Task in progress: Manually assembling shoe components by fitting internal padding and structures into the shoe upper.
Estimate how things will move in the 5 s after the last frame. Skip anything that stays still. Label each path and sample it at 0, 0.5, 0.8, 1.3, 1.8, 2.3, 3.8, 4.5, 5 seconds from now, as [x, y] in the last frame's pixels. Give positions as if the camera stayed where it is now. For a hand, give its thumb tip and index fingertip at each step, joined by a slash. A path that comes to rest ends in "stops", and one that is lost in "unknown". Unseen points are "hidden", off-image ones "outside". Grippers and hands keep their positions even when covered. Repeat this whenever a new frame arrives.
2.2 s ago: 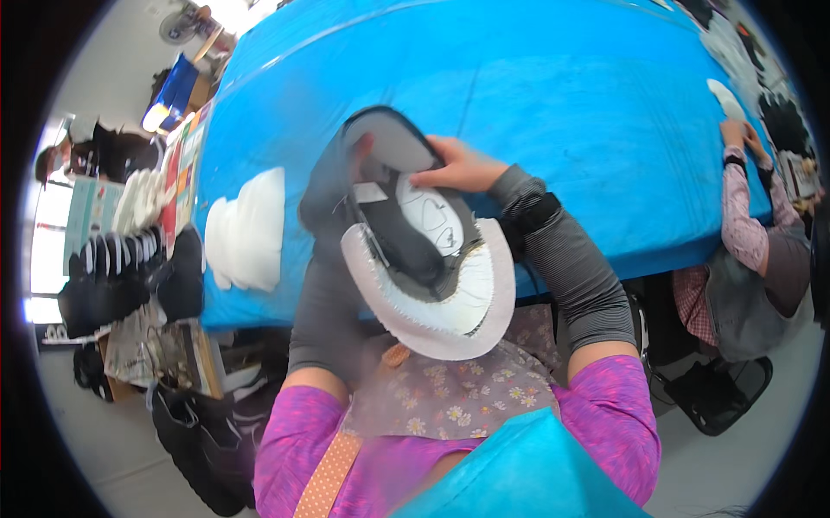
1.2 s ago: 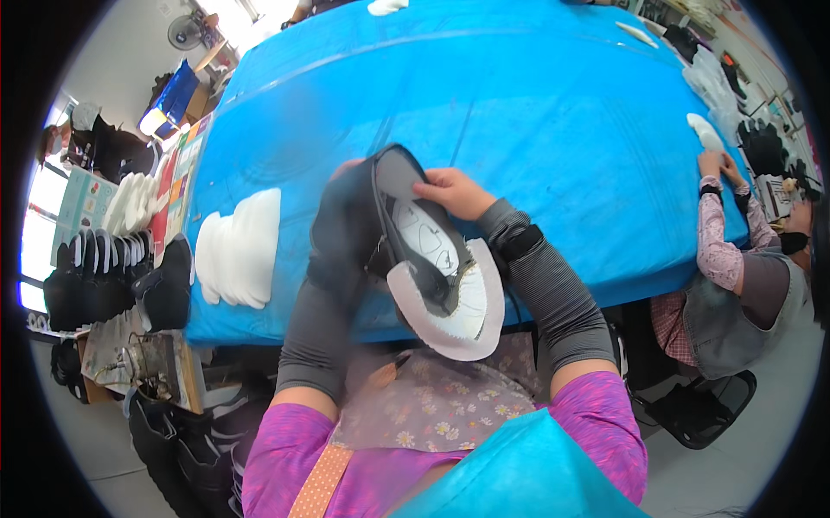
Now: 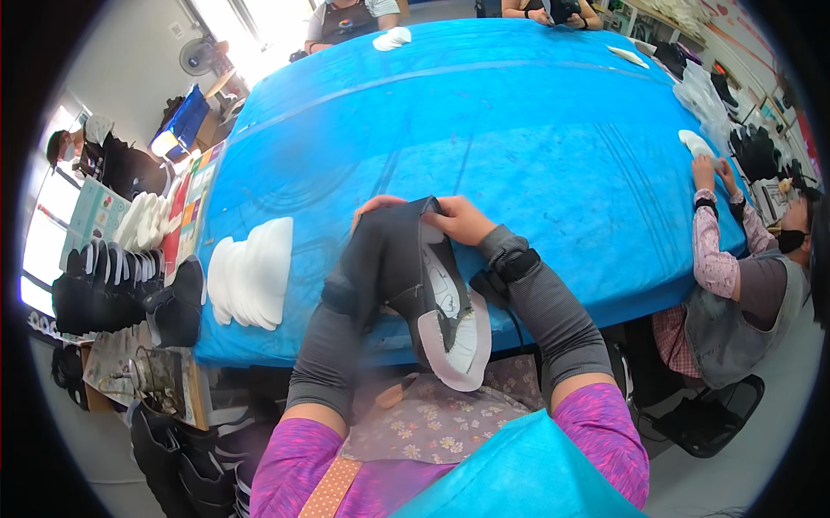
black shoe upper with white trim: [420, 282] [418, 281] [429, 249] [414, 187] [423, 204] [438, 209] [432, 254] [418, 268] [419, 267]
left hand: [402, 219]/[405, 205] [404, 223]/[408, 206] [402, 226]/[408, 201] [386, 217]/[388, 202] [389, 211]/[398, 199] [407, 223]/[401, 197] [403, 220]/[401, 202] [397, 223]/[394, 202] [400, 232]/[400, 212]

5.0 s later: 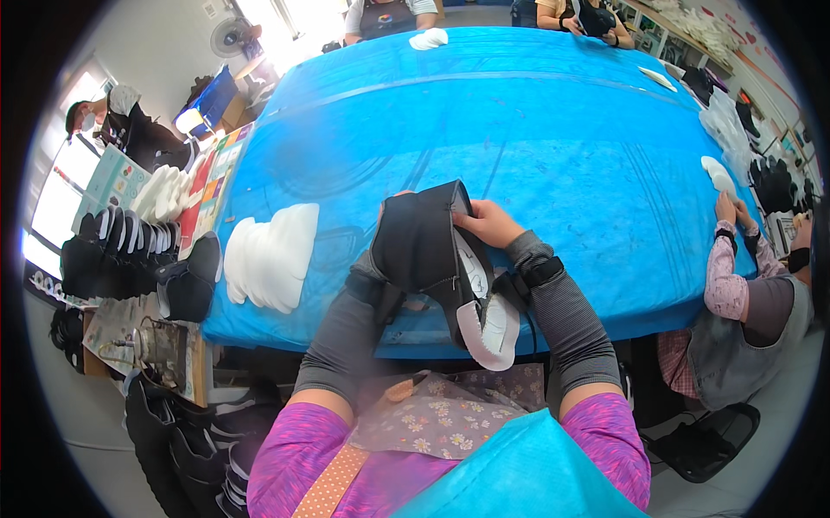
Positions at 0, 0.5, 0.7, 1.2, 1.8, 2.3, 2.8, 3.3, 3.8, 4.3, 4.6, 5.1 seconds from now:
left hand: [428, 229]/[430, 210] [441, 236]/[443, 213] [447, 237]/[450, 208] [447, 253]/[452, 217] [445, 245]/[449, 218] stops

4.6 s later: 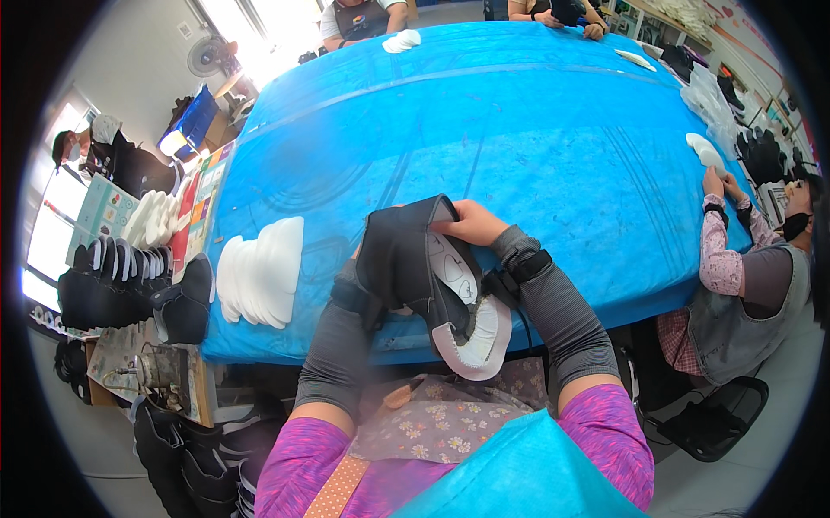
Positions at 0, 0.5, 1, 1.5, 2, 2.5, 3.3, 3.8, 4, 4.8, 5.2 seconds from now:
black shoe upper with white trim: hidden hidden hidden hidden hidden hidden hidden hidden hidden [276, 128] [297, 127]
left hand: [427, 244]/[431, 219] [428, 243]/[432, 220] [428, 241]/[431, 218] [427, 242]/[431, 220] [427, 243]/[430, 219] [426, 246]/[430, 218] [426, 247]/[429, 221] [426, 247]/[430, 219] [424, 249]/[428, 218] [373, 200]/[374, 189] [298, 164]/[275, 162]

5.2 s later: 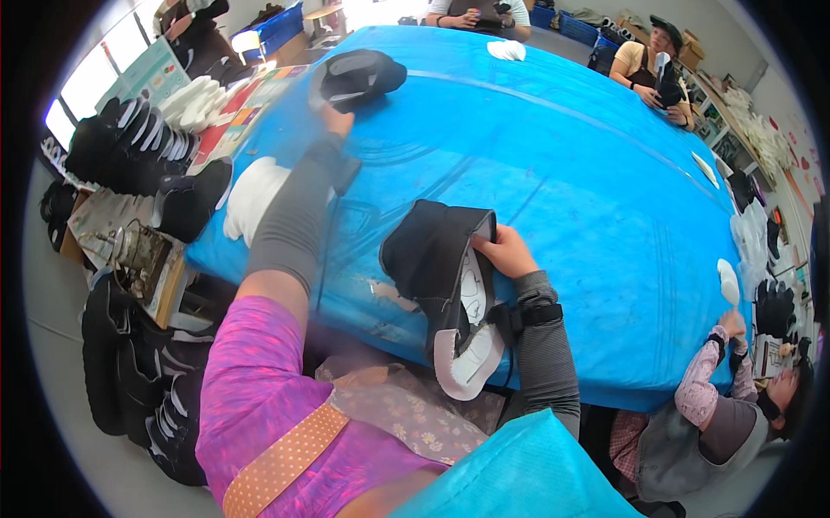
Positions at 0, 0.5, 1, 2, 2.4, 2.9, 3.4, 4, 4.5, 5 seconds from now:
black shoe upper with white trim: [446, 285] [429, 286] [430, 283] [442, 317] [446, 300] [435, 271] [439, 282] [440, 280] [440, 278] [442, 262]
black shoe upper with white trim: [359, 78] [340, 83] [342, 66] [671, 269] [633, 291] stops
left hand: [343, 114]/[321, 102] [326, 112]/[323, 106] [319, 89]/[315, 86] [659, 285]/[666, 281] [601, 263]/[625, 249] [386, 193]/[389, 179] [405, 194]/[427, 200] [409, 208]/[437, 198] [410, 206]/[436, 199] [400, 185]/[428, 188]
right hand: [463, 237]/[463, 233] [454, 238]/[455, 234] [451, 238]/[450, 230] [455, 243]/[454, 231] [461, 228]/[463, 215] [502, 217]/[514, 226] [505, 229]/[506, 227] [492, 241]/[489, 236] [487, 242]/[485, 237] [463, 218]/[460, 214]

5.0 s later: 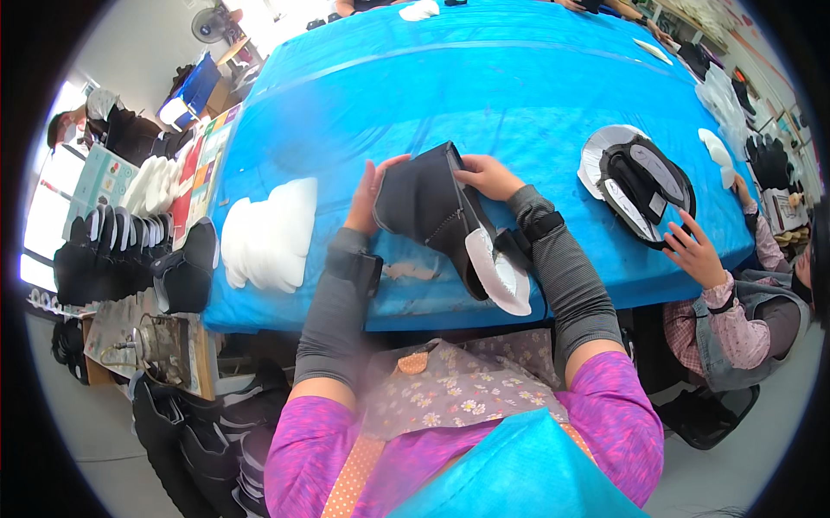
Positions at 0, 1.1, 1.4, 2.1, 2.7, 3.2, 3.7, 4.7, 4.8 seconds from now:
black shoe upper with white trim: [447, 220] [416, 248] [419, 248] [442, 215] [451, 187] [455, 216] [459, 219] [475, 222] [473, 226]
left hand: [383, 164]/[410, 158] [388, 180]/[396, 171] [410, 192]/[416, 174] [410, 206]/[415, 179] [410, 200]/[413, 173] [415, 198]/[420, 180] [417, 196]/[425, 182] [414, 193]/[419, 188] [412, 193]/[417, 188]
right hand: [451, 173]/[448, 172] [436, 203]/[429, 197] [437, 196]/[429, 192] [439, 195]/[429, 187] unknown

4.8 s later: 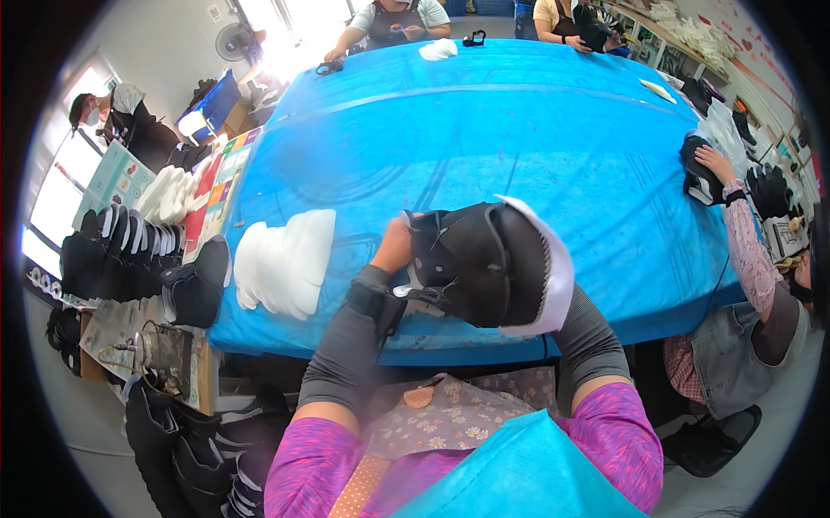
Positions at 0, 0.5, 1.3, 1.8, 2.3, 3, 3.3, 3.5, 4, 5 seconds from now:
black shoe upper with white trim: [485, 265] [493, 239] [496, 241] [490, 259] [444, 292] [471, 213] [459, 163] stops
left hand: [429, 231]/[434, 227] [434, 237]/[441, 223] [433, 235]/[440, 228] [436, 230]/[442, 219] [433, 253]/[441, 231] [429, 225]/[434, 207] [431, 221]/[433, 219] [434, 224]/[435, 224] [434, 224]/[434, 224] [433, 224]/[433, 217]

